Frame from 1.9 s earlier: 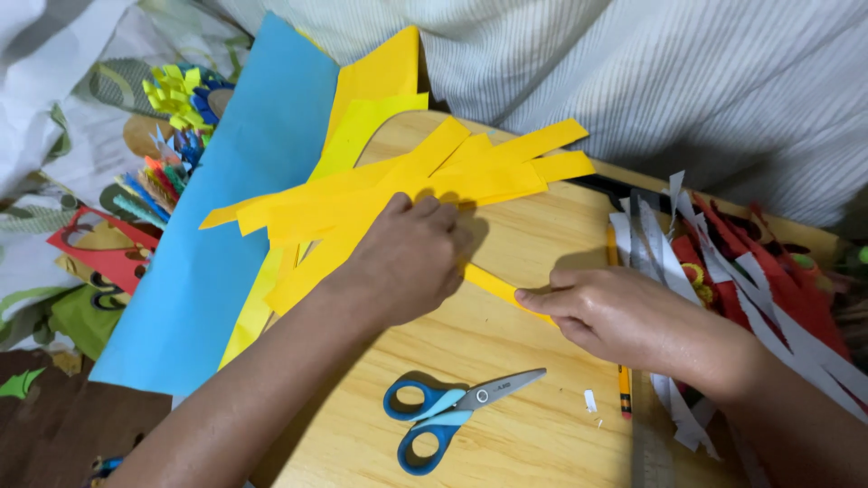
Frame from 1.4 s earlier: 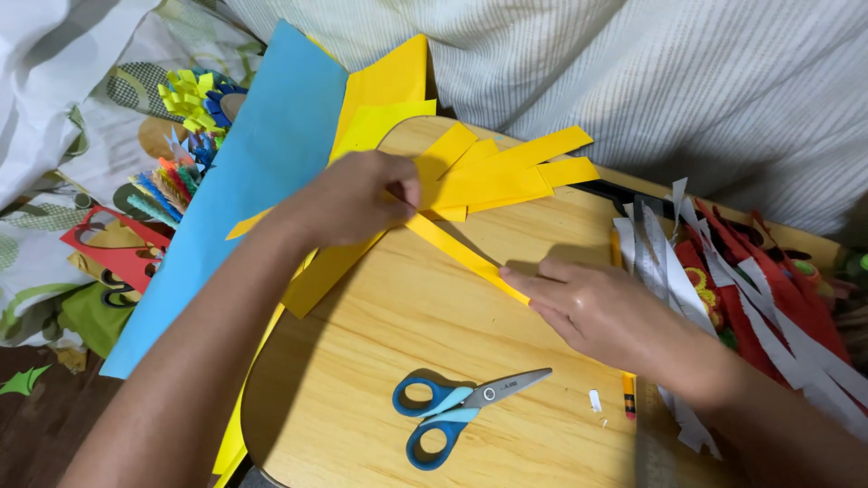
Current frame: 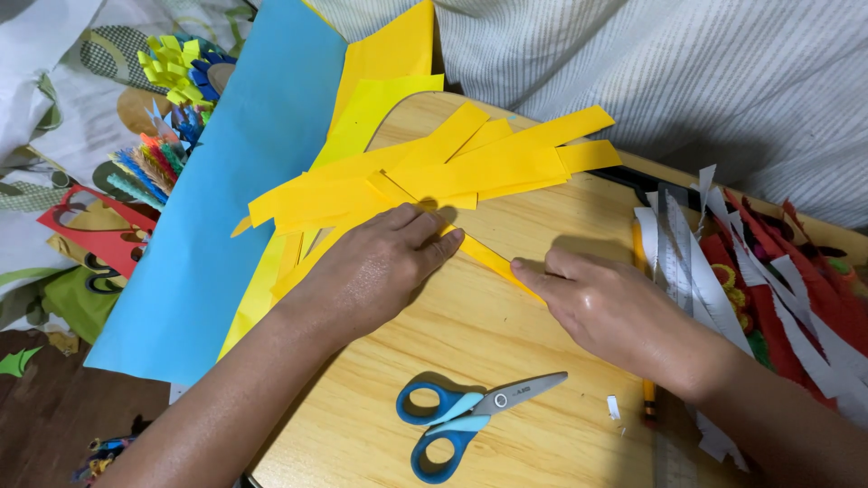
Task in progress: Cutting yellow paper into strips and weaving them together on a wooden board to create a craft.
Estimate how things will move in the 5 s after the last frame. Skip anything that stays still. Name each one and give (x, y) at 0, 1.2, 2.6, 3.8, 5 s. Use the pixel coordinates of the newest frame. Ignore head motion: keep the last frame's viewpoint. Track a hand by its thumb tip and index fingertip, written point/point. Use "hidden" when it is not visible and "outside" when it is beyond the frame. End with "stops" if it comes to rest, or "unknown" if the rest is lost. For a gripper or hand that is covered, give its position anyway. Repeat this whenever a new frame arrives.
folded yellow paper strip: (499, 264) (499, 265) (498, 263) (462, 236) (457, 235)
left hand: (435, 257)/(457, 240) (440, 268)/(478, 246) (454, 278)/(488, 247) (481, 292)/(501, 265) (474, 296)/(494, 267)
right hand: (555, 293)/(518, 272) (551, 300)/(519, 277) (572, 308)/(544, 287) (565, 300)/(553, 294) (572, 306)/(552, 297)

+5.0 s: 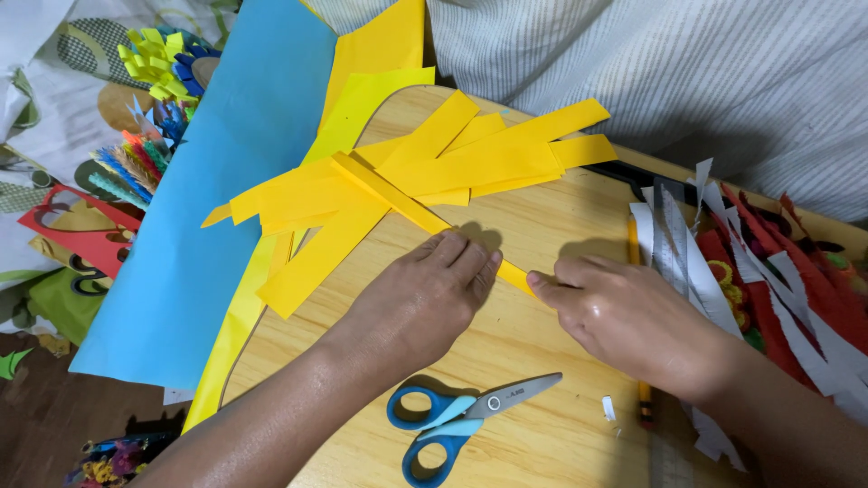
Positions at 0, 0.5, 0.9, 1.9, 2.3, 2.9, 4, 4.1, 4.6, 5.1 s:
folded yellow paper strip: (445, 230) (452, 233) (451, 231) (448, 228) (430, 222) (425, 220) (421, 217) (422, 217) (425, 221) (414, 253)
left hand: (462, 293)/(483, 263) (496, 292)/(504, 279) (477, 293)/(497, 277) (474, 296)/(487, 280) (476, 299)/(494, 286) (469, 304)/(505, 268) (462, 311)/(516, 271) (461, 310)/(517, 270) (468, 307)/(515, 269) (494, 274)/(491, 269)
right hand: (562, 301)/(542, 293) (543, 296)/(529, 291) (563, 302)/(551, 297) (567, 309)/(541, 293) (541, 304)/(527, 296) (551, 313)/(543, 295) (621, 347)/(528, 301) (629, 358)/(526, 299) (628, 372)/(545, 303) (568, 302)/(562, 281)

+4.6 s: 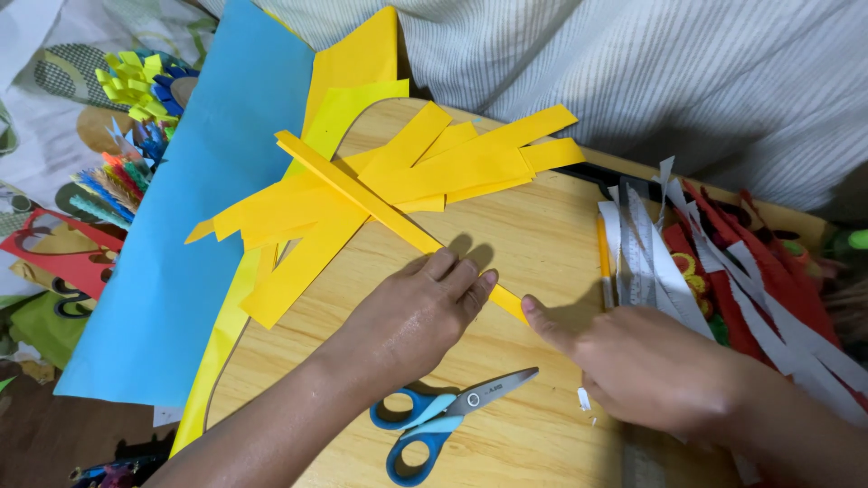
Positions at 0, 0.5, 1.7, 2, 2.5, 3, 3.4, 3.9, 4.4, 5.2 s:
folded yellow paper strip: (403, 228) (393, 259) (742, 340) (776, 300) (769, 344) (818, 296) outside outside (860, 299) (824, 292)
blue-handled scissors: (453, 407) (453, 407) (453, 407) (453, 407) (453, 407) (455, 405) (439, 393) (550, 186) (534, 209) (554, 261)
left hand: (448, 309)/(491, 270) (471, 276)/(468, 271) (559, 338)/(538, 311) (506, 281)/(484, 276) (510, 273)/(502, 274) (410, 401)/(411, 400) (397, 413)/(400, 393) (525, 264)/(547, 203) (557, 274)/(553, 235) (559, 322)/(555, 263)
right hand: (602, 363)/(523, 302) (543, 299)/(537, 280) (551, 281)/(494, 236) (542, 261)/(513, 238) (532, 267)/(525, 233) (593, 216)/(597, 191) (662, 165)/(667, 159) (622, 204)/(615, 174) (603, 221)/(613, 193) (599, 224)/(621, 203)

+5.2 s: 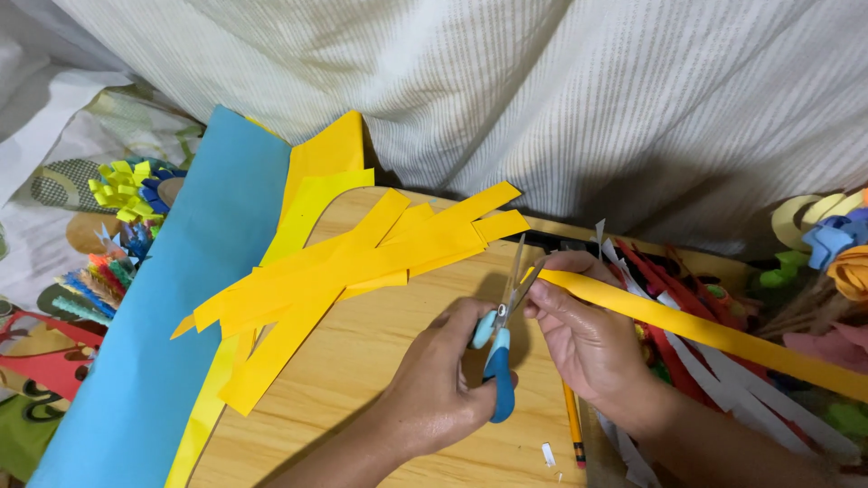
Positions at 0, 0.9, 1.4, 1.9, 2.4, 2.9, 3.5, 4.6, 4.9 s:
blue-handled scissors: (499, 325) (494, 331) (498, 332) (499, 336) stops
left hand: (509, 380)/(502, 326) (494, 381)/(479, 355) (492, 380)/(485, 362) (501, 388)/(491, 362) (499, 387)/(494, 371) (495, 392)/(494, 366) (491, 387)/(487, 369) (507, 399)/(494, 371) (493, 388)/(491, 361)
right hand: (536, 289)/(551, 270) (526, 297)/(541, 277) (528, 295)/(541, 278) (529, 296)/(539, 281) (529, 297)/(539, 281) (527, 295)/(538, 281) stops

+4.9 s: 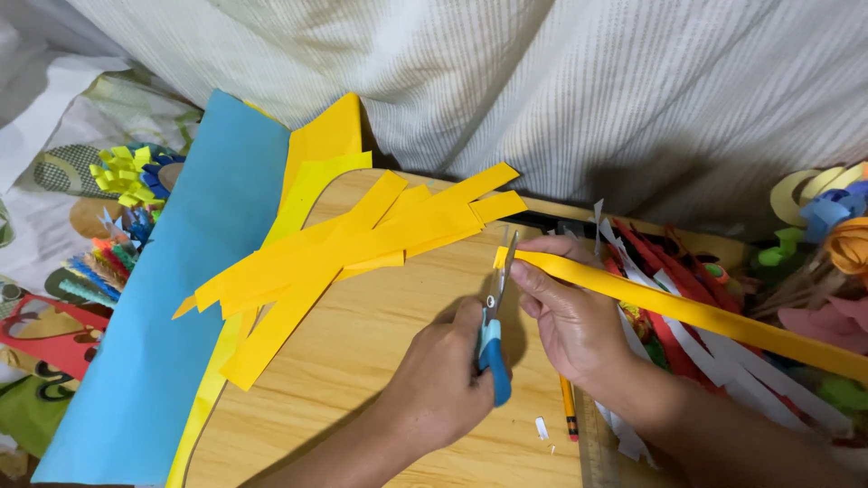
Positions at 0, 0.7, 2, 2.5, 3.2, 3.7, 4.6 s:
left hand: (485, 363)/(483, 336) (497, 366)/(488, 348) (496, 369)/(489, 347) (492, 366)/(488, 345) (506, 380)/(492, 347) stops

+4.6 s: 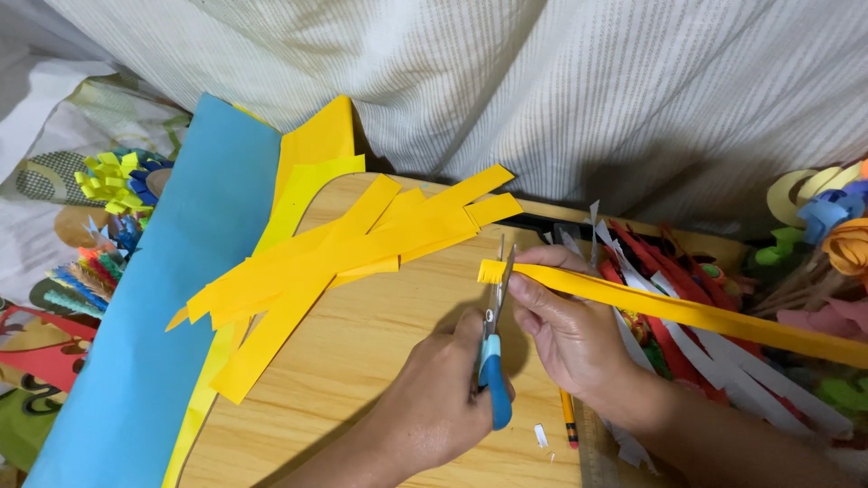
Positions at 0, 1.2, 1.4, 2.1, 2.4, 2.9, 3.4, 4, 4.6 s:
folded yellow paper strip: (697, 316) (692, 308) (692, 311) (688, 306) (687, 306) (688, 308) (688, 307) stops

